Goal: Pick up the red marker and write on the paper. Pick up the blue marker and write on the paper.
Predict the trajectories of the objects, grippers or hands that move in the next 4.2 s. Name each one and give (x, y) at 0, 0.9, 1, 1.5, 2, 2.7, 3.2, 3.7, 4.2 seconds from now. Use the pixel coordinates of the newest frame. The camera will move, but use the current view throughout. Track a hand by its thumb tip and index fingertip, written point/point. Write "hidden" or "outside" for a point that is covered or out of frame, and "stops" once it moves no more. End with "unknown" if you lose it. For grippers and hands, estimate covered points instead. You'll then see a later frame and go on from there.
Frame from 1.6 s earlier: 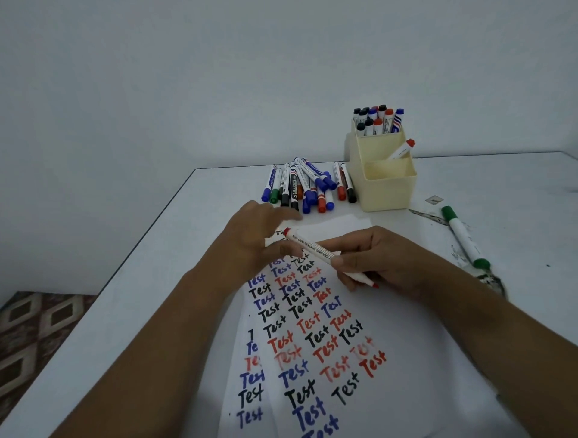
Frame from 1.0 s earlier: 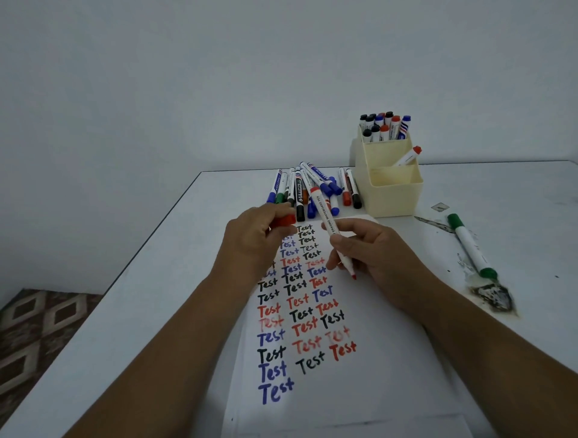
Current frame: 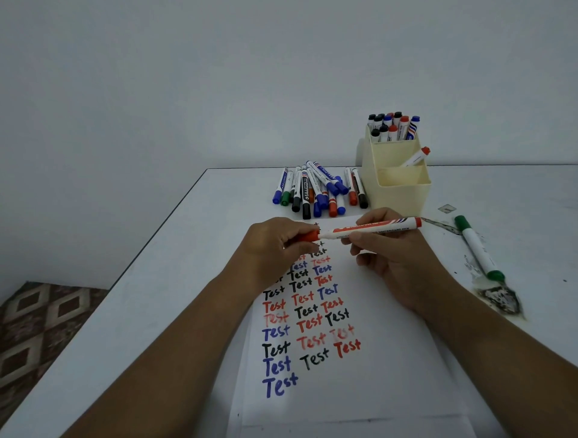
red marker: (370, 228) (362, 235) (361, 233) (384, 223) (445, 124) (412, 151) stops
left hand: (314, 245)/(318, 222) (317, 239)/(323, 232) (323, 244)/(325, 228) (322, 260)/(288, 218) (322, 260)/(289, 219) (322, 259)/(290, 217) (315, 242)/(287, 212) (279, 215)/(280, 195) (269, 200)/(258, 205)
right hand: (352, 236)/(354, 225) (341, 241)/(343, 231) (346, 238)/(346, 228) (384, 222)/(375, 207) (436, 128)/(449, 118) (415, 140)/(426, 120) (315, 275)/(328, 228) (316, 283)/(332, 228) (318, 281)/(333, 230)

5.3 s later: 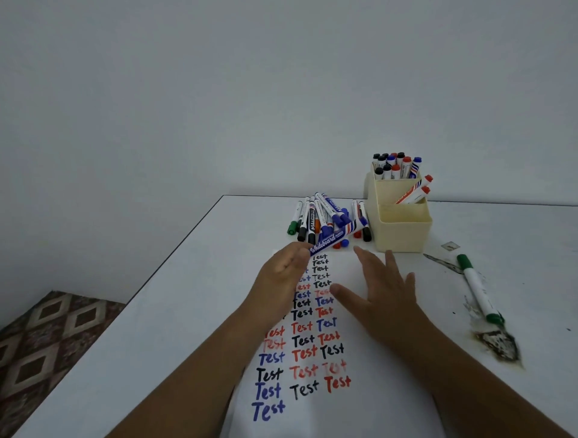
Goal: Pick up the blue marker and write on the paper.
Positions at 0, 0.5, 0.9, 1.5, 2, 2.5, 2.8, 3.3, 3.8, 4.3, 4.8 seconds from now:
blue marker: (334, 238) (362, 254) (384, 245) (352, 259) (349, 271) (347, 274) (360, 256) (406, 304) (402, 338) (397, 349) (401, 341)
left hand: (306, 247)/(319, 250) (333, 265)/(341, 259) (314, 259)/(309, 241) (317, 266)/(327, 246) (316, 271)/(327, 256) (319, 275)/(328, 262) (310, 261)/(299, 215) (317, 285)/(291, 249) stops
right hand: (327, 280)/(354, 243) (358, 255)/(354, 248) (374, 246)/(376, 237) (365, 263)/(373, 255) (370, 286)/(360, 271) (364, 287)/(357, 272) (354, 264)/(364, 252) (348, 316)/(344, 306) (330, 377)/(340, 378) (324, 380)/(335, 383) (332, 375)/(345, 382)

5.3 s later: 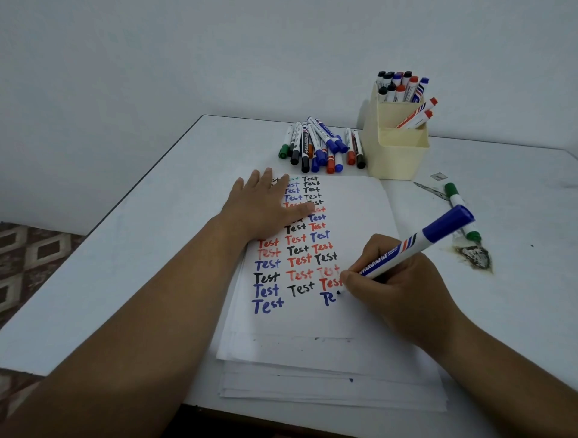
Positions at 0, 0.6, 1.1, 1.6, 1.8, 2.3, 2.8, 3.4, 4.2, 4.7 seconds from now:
blue marker: (405, 248) (407, 244) (414, 233) (361, 203) (352, 208) (344, 199) (399, 135) (365, 147) (346, 166) (429, 90)
left hand: (313, 206)/(285, 173) (308, 204)/(285, 173) (309, 203)/(285, 171) (325, 202)/(333, 144) (328, 204)/(345, 172) (330, 196)/(328, 196) (304, 182)/(308, 139) (309, 176)/(319, 129) (308, 183)/(318, 150) (297, 181)/(282, 156)
right hand: (340, 274)/(353, 281) (343, 268)/(358, 277) (342, 261)/(362, 243) (355, 222)/(347, 185) (353, 220)/(339, 195) (364, 198)/(350, 191) (374, 148)/(373, 145) (341, 157)/(356, 140) (321, 176)/(337, 161) (415, 98)/(450, 68)

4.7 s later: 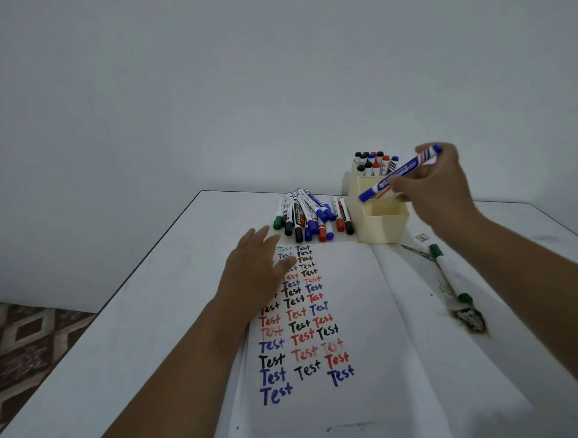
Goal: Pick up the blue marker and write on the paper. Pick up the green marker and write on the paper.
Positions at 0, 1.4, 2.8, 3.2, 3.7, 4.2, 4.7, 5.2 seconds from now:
blue marker: (400, 172) (389, 185) stops
green marker: (280, 212) (280, 212) (252, 205) (291, 223) (296, 233) (313, 246) (338, 244) (318, 254)
left hand: (293, 254)/(278, 230) (289, 258)/(269, 241) (245, 220)/(250, 221) (278, 240)/(287, 247) (289, 243)/(292, 247) (305, 257)/(311, 239) (302, 262)/(304, 244) (300, 260)/(301, 243)
right hand: (390, 180)/(414, 156) (309, 301)/(318, 247) (312, 303)/(321, 254) (316, 292)/(324, 255) (315, 294)/(324, 255) (314, 234)/(308, 228) (335, 250)/(342, 235) (327, 267)/(327, 248)

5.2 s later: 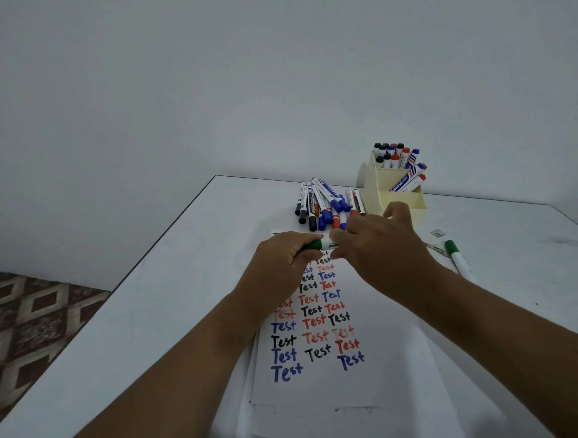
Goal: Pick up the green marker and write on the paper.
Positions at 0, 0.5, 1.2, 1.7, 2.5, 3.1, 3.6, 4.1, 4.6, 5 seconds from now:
green marker: (333, 243) (361, 237) (404, 311) (399, 339) (404, 336) (408, 336) (410, 332) (403, 307) (357, 279) (353, 274)
left hand: (315, 247)/(316, 231) (322, 241)/(318, 214) (314, 261)/(291, 234) (312, 262)/(291, 234) (312, 262)/(291, 236) (311, 263)/(291, 235) (312, 262)/(291, 235) (314, 264)/(293, 232) (343, 278)/(354, 244) (345, 276)/(338, 266)
right hand: (341, 257)/(342, 237) (352, 247)/(367, 233) (372, 361)/(380, 312) (350, 374)/(370, 362) (355, 369)/(375, 359) (359, 369)/(381, 360) (365, 367)/(387, 361) (376, 342)/(385, 279) (362, 300)/(347, 272) (364, 271)/(352, 271)

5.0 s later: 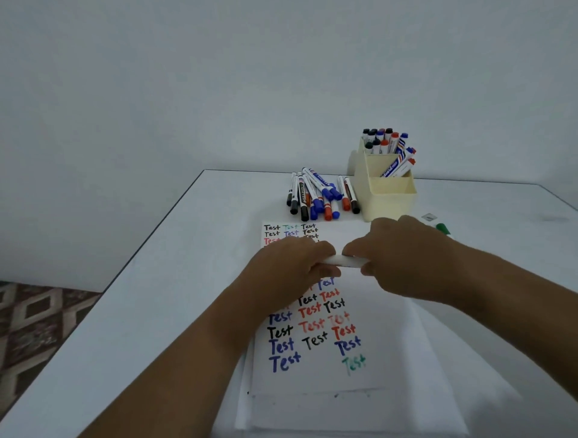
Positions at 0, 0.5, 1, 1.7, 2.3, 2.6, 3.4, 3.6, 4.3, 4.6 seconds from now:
green marker: (346, 261) (385, 196) (359, 211) (339, 223) (340, 242) (384, 140) (378, 147) (372, 140) stops
left hand: (338, 264)/(331, 253) (307, 238)/(305, 198) (315, 239)/(308, 192) (311, 238)/(312, 237) (320, 250)/(314, 249) (312, 241)/(298, 218) (299, 241)/(279, 220) stops
right hand: (357, 258)/(345, 258) (363, 218)/(359, 209) (344, 226)/(348, 213) (326, 234)/(333, 223) (327, 252)/(334, 243) (380, 172)/(401, 150) (394, 149)/(395, 137) (405, 147)/(411, 127) (391, 150)/(380, 134) (394, 151)/(382, 137)

